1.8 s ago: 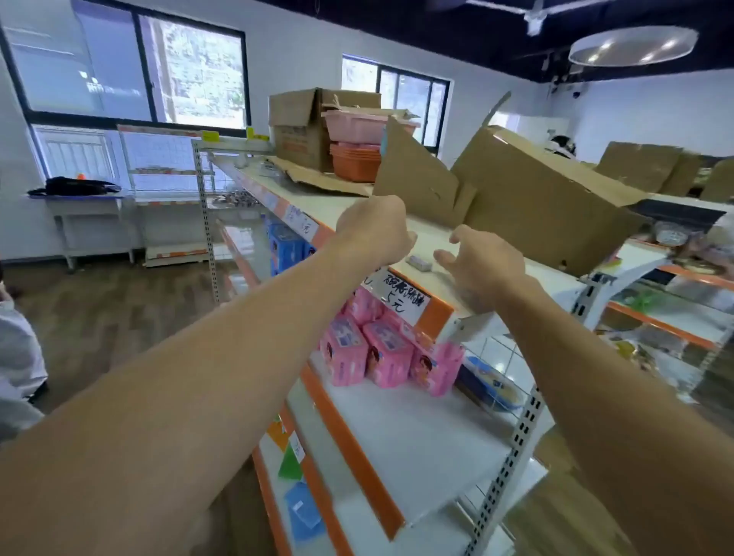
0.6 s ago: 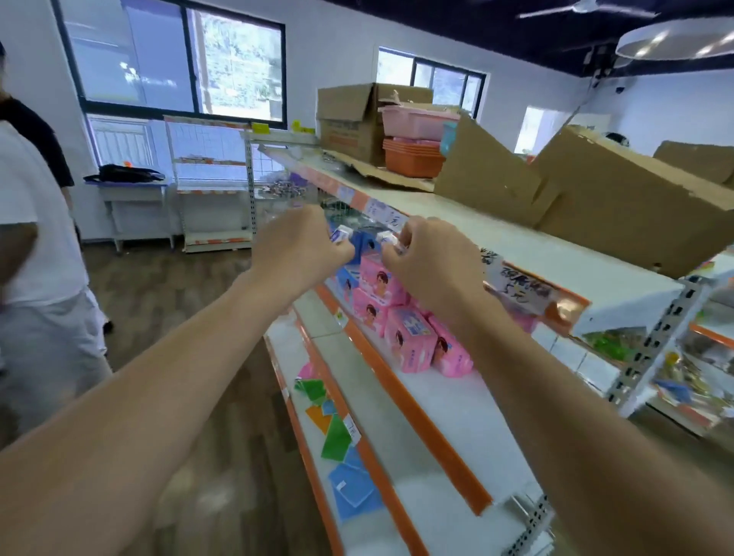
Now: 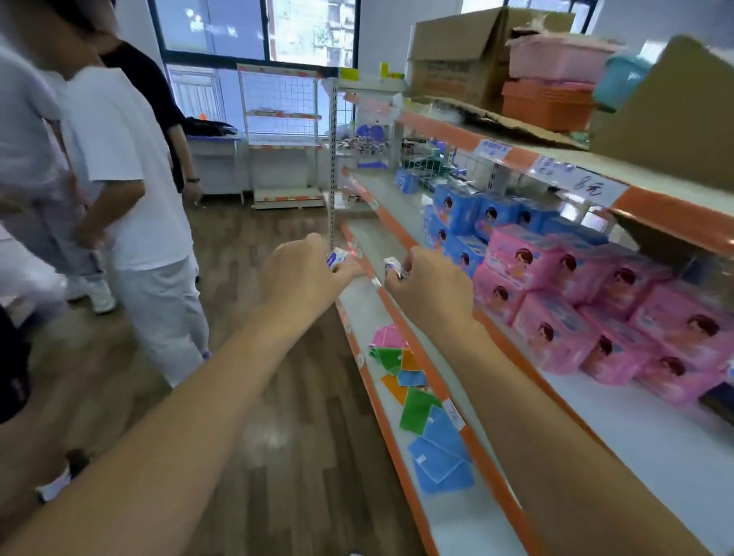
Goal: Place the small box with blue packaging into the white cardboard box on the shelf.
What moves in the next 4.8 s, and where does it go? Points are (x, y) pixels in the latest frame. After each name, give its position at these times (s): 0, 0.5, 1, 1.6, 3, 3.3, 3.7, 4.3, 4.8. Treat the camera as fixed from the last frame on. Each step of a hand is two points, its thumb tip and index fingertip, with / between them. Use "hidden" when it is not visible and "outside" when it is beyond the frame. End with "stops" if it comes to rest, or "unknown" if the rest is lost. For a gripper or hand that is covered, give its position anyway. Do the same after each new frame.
small blue-and-white eraser box: (336, 259) (307, 196) (285, 162) (299, 143) (290, 120) (295, 113) (313, 115) (347, 119) (382, 122)
small blue-and-white eraser box: (395, 267) (348, 205) (312, 168) (317, 149) (301, 124) (307, 119) (324, 122) (352, 125) (381, 129)
left hand: (346, 257)/(320, 260) (309, 195)/(296, 198) (285, 161)/(279, 163) (300, 143)/(295, 144) (290, 119)/(287, 120) (296, 113)/(293, 113) (314, 115)/(312, 116) (347, 118)/(346, 119) (381, 126)/(379, 122)
right hand: (395, 261)/(411, 272) (346, 200)/(356, 207) (310, 165)/(318, 171) (315, 146)/(321, 150) (300, 121)/(303, 124) (306, 115)/(309, 119) (322, 119)/(324, 121) (348, 121)/(350, 124) (378, 123)/(378, 126)

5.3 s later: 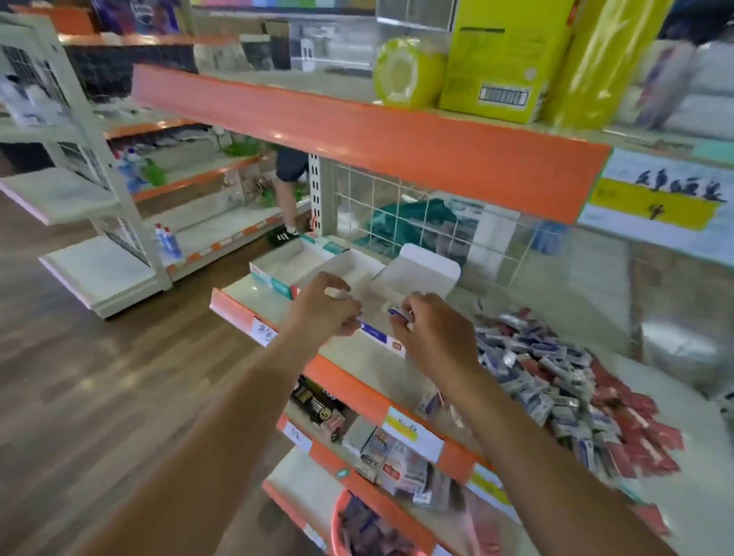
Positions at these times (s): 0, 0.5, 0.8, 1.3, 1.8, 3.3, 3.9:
small blue-and-white eraser box: (341, 295) (368, 289) (378, 289) hidden hidden hidden (373, 296)
small blue-and-white eraser box: (399, 313) (410, 314) (414, 310) (404, 306) (404, 313) (398, 309) (398, 311)
left hand: (356, 308)/(348, 294) (368, 298)/(374, 284) (380, 286)/(381, 286) (384, 283)/(384, 280) (380, 299)/(382, 287) (385, 294)/(386, 288) (448, 317)/(461, 309)
right hand: (394, 308)/(406, 310) (399, 308)/(412, 312) (403, 303)/(418, 308) (401, 303)/(413, 302) (401, 306)/(412, 306) (399, 300)/(406, 297) (464, 333)/(475, 327)

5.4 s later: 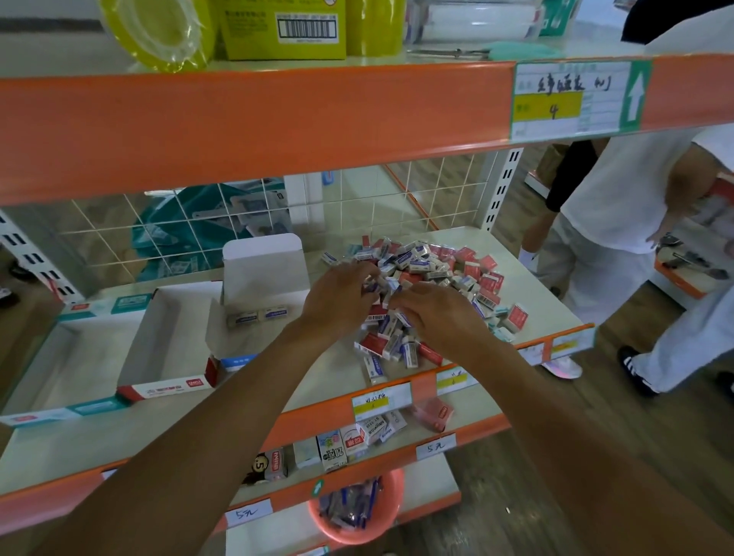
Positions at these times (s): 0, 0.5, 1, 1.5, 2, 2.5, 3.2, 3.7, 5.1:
small blue-and-white eraser box: (369, 283) (364, 283) (323, 279) (268, 291) (231, 291) (233, 305) (246, 317) (252, 322) (249, 328)
small blue-and-white eraser box: hidden (395, 304) (370, 271) (314, 282) (281, 298) (272, 315) (272, 315) (273, 318) (279, 323)
left hand: (377, 286)/(381, 270) (369, 283)/(377, 274) (323, 273)/(335, 265) (267, 291)/(278, 285) (240, 290)/(247, 281) (240, 308)/(246, 295) (243, 316)/(234, 296) (249, 320)/(244, 308) (405, 287)/(392, 257)
right hand: (402, 300)/(391, 304) (390, 309)/(389, 296) (371, 272)/(379, 273) (312, 271)/(311, 273) (286, 304)/(281, 293) (279, 314)/(279, 305) (274, 320)/(283, 309) (288, 317)/(281, 313) (443, 294)/(451, 252)

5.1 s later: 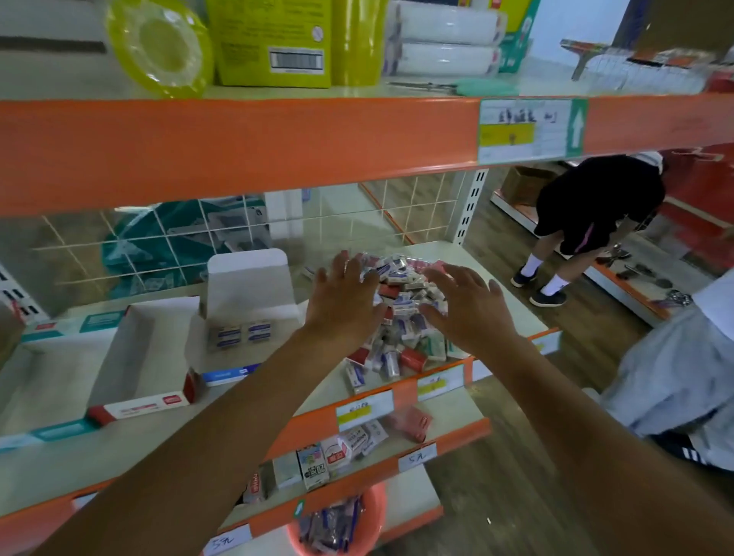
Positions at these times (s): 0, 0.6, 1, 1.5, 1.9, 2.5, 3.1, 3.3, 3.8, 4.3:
small blue-and-white eraser box: hidden hidden hidden hidden (367, 291) (255, 307) (229, 330) (232, 338) stops
small blue-and-white eraser box: hidden hidden hidden (423, 301) (398, 284) (296, 306) (255, 321) (251, 334) (259, 341) (250, 343)
left hand: (383, 298)/(371, 269) (403, 303)/(394, 293) (407, 304)/(397, 286) (414, 332)/(390, 331) (365, 302)/(358, 296) (268, 318)/(266, 299) (222, 335)/(227, 315) (234, 342)/(225, 332) (220, 344)/(211, 325) (227, 337)/(221, 320)
right hand: (419, 303)/(426, 264) (412, 314)/(411, 300) (411, 309)/(409, 297) (419, 306)/(418, 294) (389, 290)/(386, 268) (287, 296)/(293, 286) (265, 331)/(257, 311) (258, 346)/(258, 329) (272, 344)/(265, 335) (265, 343)/(263, 337)

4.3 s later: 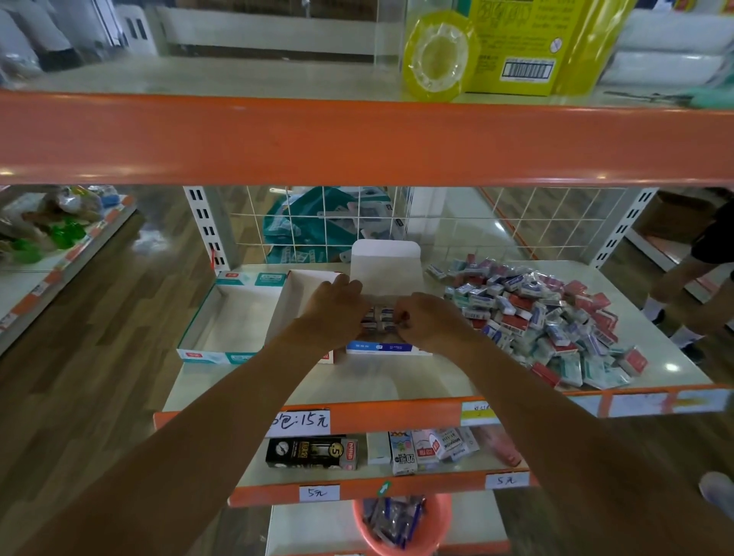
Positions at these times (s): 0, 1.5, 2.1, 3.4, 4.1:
small blue-and-white eraser box: hidden hidden hidden (504, 293) (446, 279)
left hand: (368, 314)/(363, 298) (485, 291)/(488, 273) (522, 311)/(510, 298) (499, 300)/(503, 290) (447, 291)/(441, 290)
right hand: (398, 327)/(396, 321) (514, 304)/(519, 278) (554, 333)/(567, 326) (557, 315)/(567, 313) (475, 301)/(478, 287)

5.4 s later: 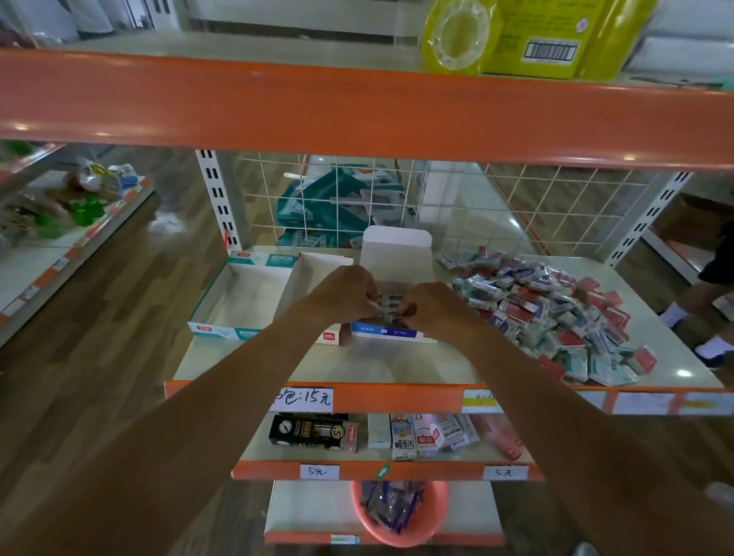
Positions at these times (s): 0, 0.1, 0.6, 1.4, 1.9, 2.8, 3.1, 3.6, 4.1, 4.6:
small blue-and-white eraser box: (375, 305) (379, 310) (376, 317) (377, 315) (376, 324) (376, 324) (376, 324) (376, 324) hidden hidden
small blue-and-white eraser box: hidden hidden hidden hidden hidden hidden hidden hidden (496, 281) (435, 305)
small blue-and-white eraser box: hidden hidden hidden hidden hidden hidden hidden hidden (545, 302) (479, 294)
left hand: (379, 312)/(376, 298) (385, 315)/(379, 301) (375, 311)/(374, 298) (379, 315)/(375, 299) (389, 301)/(386, 294) (519, 294)/(505, 292) (510, 312)/(505, 301) (510, 303)/(508, 303) (500, 294)/(511, 292) (436, 294)/(430, 291)
right hand: (407, 317)/(399, 313) (408, 318)/(401, 314) (414, 319)/(406, 318) (408, 319)/(406, 316) (408, 306)/(409, 299) (548, 308)/(546, 289) (535, 319)/(532, 293) (536, 318)/(535, 289) (551, 310)/(546, 284) (480, 300)/(470, 289)

